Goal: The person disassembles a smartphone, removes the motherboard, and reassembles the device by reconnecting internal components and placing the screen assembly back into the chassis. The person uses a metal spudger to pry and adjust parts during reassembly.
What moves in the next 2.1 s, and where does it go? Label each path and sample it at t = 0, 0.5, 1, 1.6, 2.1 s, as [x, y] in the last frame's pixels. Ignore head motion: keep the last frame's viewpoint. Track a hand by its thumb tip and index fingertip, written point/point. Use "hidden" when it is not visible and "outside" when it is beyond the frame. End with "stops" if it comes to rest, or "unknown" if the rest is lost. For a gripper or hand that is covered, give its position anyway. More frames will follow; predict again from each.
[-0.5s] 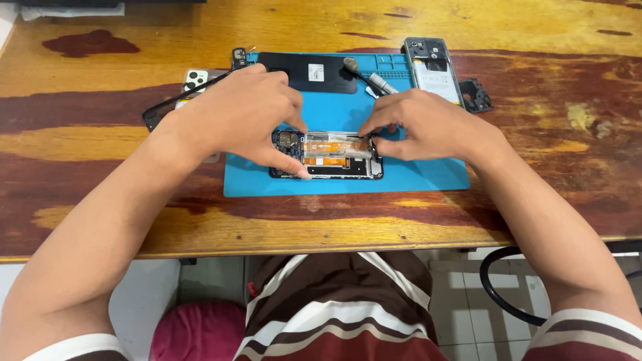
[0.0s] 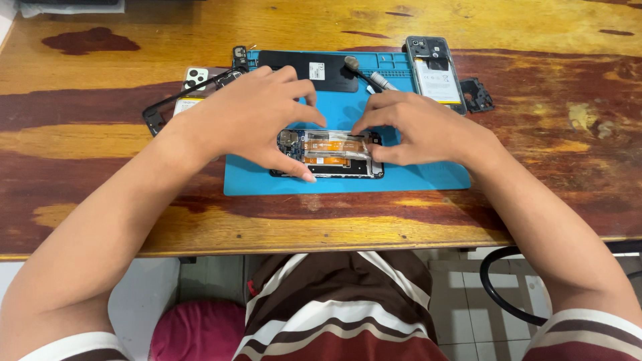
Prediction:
left hand: [306, 185]/[314, 124] [311, 186]/[311, 129] [302, 183]/[297, 132] [298, 183]/[287, 132] [302, 182]/[288, 132]

